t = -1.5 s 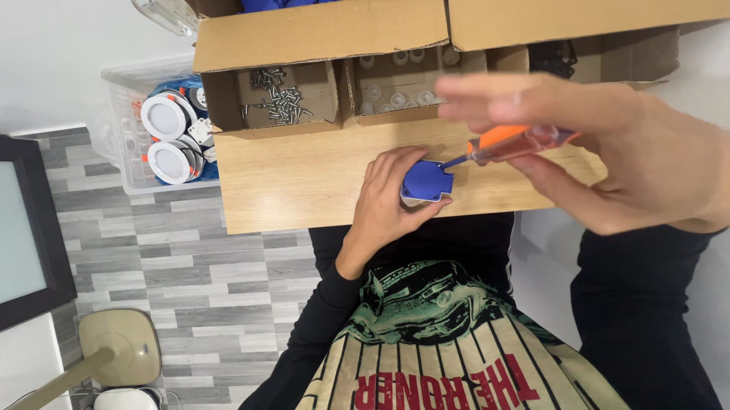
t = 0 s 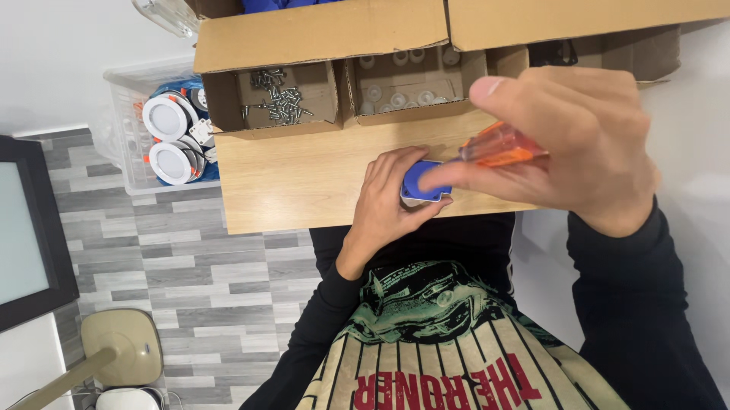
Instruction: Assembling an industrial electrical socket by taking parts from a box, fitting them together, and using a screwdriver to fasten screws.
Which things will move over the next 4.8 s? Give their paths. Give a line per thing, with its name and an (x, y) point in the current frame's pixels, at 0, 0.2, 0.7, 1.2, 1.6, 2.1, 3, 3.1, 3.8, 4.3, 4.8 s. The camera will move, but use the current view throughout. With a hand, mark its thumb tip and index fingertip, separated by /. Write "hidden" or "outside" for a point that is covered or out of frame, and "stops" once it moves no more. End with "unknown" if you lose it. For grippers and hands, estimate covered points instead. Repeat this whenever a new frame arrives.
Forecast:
orange-handled screwdriver: (500, 148) (499, 144) (501, 139) (498, 164) (485, 157) (486, 167) (547, 126) (513, 111) (355, 86) (378, 89) (491, 138)
left hand: (451, 203)/(426, 153) (452, 203)/(427, 152) (452, 203)/(426, 152) (451, 202)/(425, 154) (452, 201)/(427, 152) (452, 199)/(426, 151) (450, 198)/(424, 150) (450, 200)/(424, 152) (451, 200)/(423, 153) (450, 201)/(422, 153) (374, 182)/(354, 147)
right hand: (423, 192)/(478, 103) (492, 166)/(470, 106) (442, 148)/(471, 97) (536, 150)/(456, 137) (458, 176)/(449, 130) (526, 155)/(445, 162) (494, 132)/(501, 107) (511, 110)/(523, 86) (364, 98)/(363, 82) (378, 104)/(378, 89) (517, 137)/(568, 128)

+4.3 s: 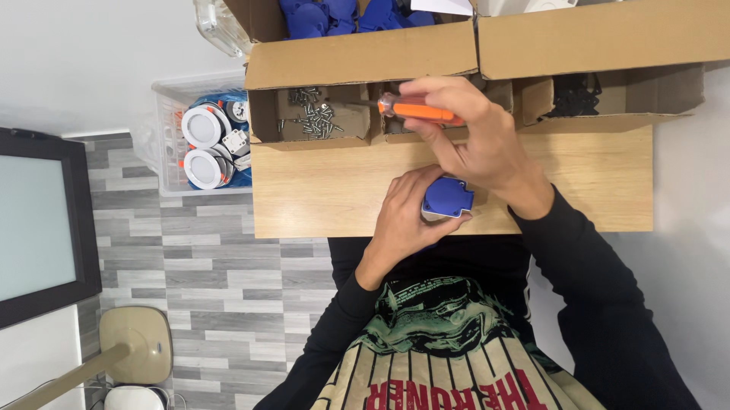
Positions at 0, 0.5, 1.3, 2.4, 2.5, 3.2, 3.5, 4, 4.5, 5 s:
orange-handled screwdriver: (408, 109) (514, 159) (544, 233) (569, 229) (580, 231) (617, 210) (595, 196) (556, 202) (569, 201) (573, 214)
small silver screw: hidden (348, 140) (394, 224) (411, 241) (418, 246) (461, 214) (456, 205) (450, 203) (459, 205) (461, 206)
left hand: (470, 218)/(444, 170) (397, 195)/(381, 162) (392, 231)/(385, 226) (409, 251)/(402, 252) (416, 255)/(411, 255) (440, 219)/(448, 171) (447, 221)/(446, 174) (452, 226)/(450, 180) stops
right hand: (408, 123)/(409, 109) (539, 160)/(589, 153) (579, 239)/(619, 227) (605, 231)/(646, 207) (625, 233)/(665, 203) (648, 221)/(623, 174) (627, 200)/(679, 145) (579, 228)/(596, 159) (532, 237)/(581, 138) (575, 174)/(528, 173)

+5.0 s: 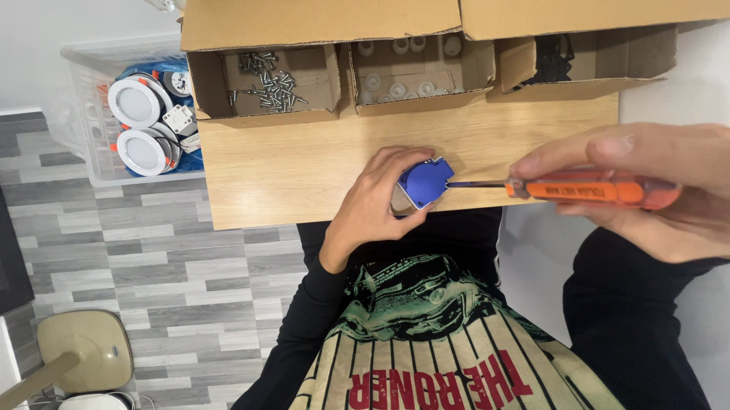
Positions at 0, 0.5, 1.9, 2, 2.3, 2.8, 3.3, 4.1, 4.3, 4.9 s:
orange-handled screwdriver: (567, 188) (558, 176) (543, 174) (547, 167) (544, 173) (552, 173) (538, 172) (533, 204) (530, 197) (534, 205)
small silver screw: (448, 184) (450, 185) (450, 184) (452, 185) (452, 186) (457, 185) (457, 185) (456, 186) (459, 186) (463, 183)
right hand: (572, 145)/(518, 146) (509, 207)/(587, 125) (556, 182)/(512, 169) (513, 204)/(559, 123) (473, 195)/(551, 143) (569, 183)/(564, 153) (484, 192)/(540, 141) (550, 215)/(537, 188) (496, 214)/(523, 173) (544, 224)/(518, 191)

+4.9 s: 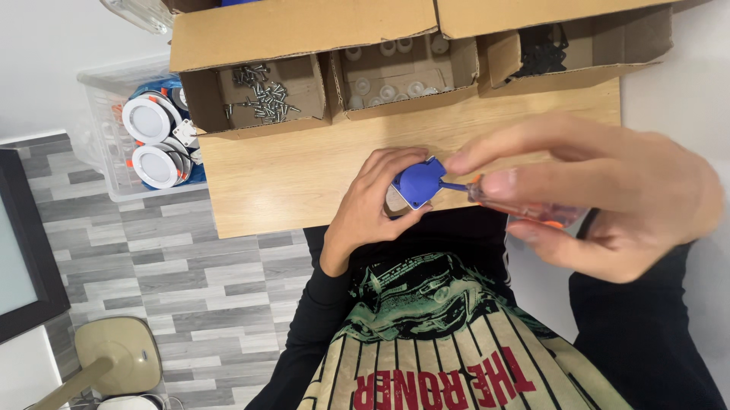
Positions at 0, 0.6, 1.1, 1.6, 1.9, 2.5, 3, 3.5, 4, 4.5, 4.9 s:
orange-handled screwdriver: (511, 202) (506, 198) (511, 207) (505, 174) (516, 168) (368, 91) (349, 75) (410, 111) (500, 245) (507, 259) (511, 253)
small silver screw: hidden hidden hidden hidden hidden hidden hidden (257, 82) (338, 220) (371, 263) (379, 262)
left hand: (433, 208)/(426, 160) (434, 207)/(426, 158) (435, 209)/(426, 159) (443, 216)/(417, 156) (439, 213)/(414, 158) (434, 209)/(409, 157) (427, 206)/(404, 154) (429, 220)/(397, 158) (344, 232)/(329, 205) (369, 263)/(374, 250) (374, 260)/(377, 253)
right hand: (526, 220)/(490, 189) (451, 190)/(499, 185) (564, 190)/(505, 231) (501, 193)/(513, 153) (500, 181)/(482, 147) (383, 112)/(398, 79) (363, 90)/(378, 65) (435, 123)/(483, 113) (531, 262)/(578, 250) (541, 268)/(574, 254) (553, 262)/(582, 245)

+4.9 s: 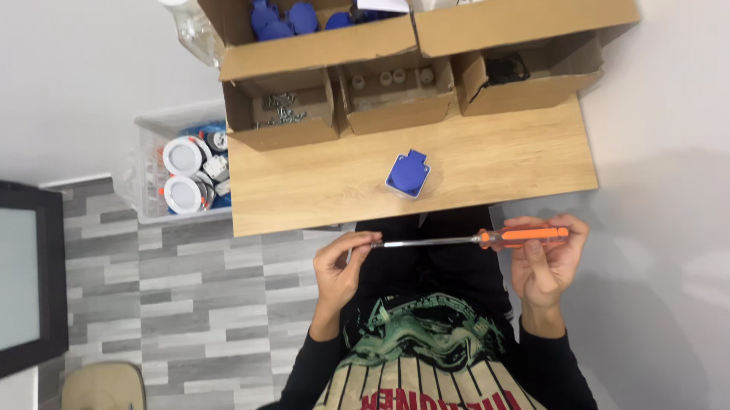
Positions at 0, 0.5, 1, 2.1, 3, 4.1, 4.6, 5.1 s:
orange-handled screwdriver: (497, 238) (504, 254) (497, 254) (487, 227) (565, 151) (491, 115) (501, 120) (489, 129)
small silver screw: (375, 245) (380, 260) (374, 260) (365, 231) (425, 203) (418, 168) stops
left hand: (371, 244)/(373, 237) (375, 262)/(375, 259) (368, 267)/(369, 260) (357, 239)/(361, 233) (400, 202)/(422, 158) (411, 198)/(413, 157) stops
right hand: (535, 241)/(559, 225) (538, 257)/(563, 242) (530, 260)/(554, 244) (514, 229)/(537, 217) (607, 145)/(581, 118) (499, 124)/(521, 55) (448, 145)/(509, 60) (494, 160)/(482, 78)

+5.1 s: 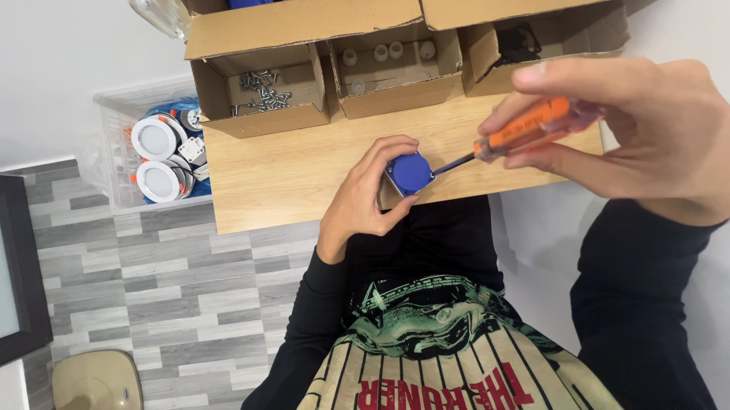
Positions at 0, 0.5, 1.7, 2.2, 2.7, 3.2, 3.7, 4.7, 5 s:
orange-handled screwdriver: (519, 132) (519, 133) (511, 141) (506, 137) (506, 130) (501, 131) (502, 130) (500, 120) (495, 137)
right hand: (518, 166)/(518, 72) (481, 160)/(506, 84) (516, 171)/(503, 93) (440, 153)/(490, 87) (520, 150)/(498, 76) (444, 174)/(490, 93) (486, 159)/(497, 86) (455, 142)/(487, 80) (419, 158)/(486, 96)

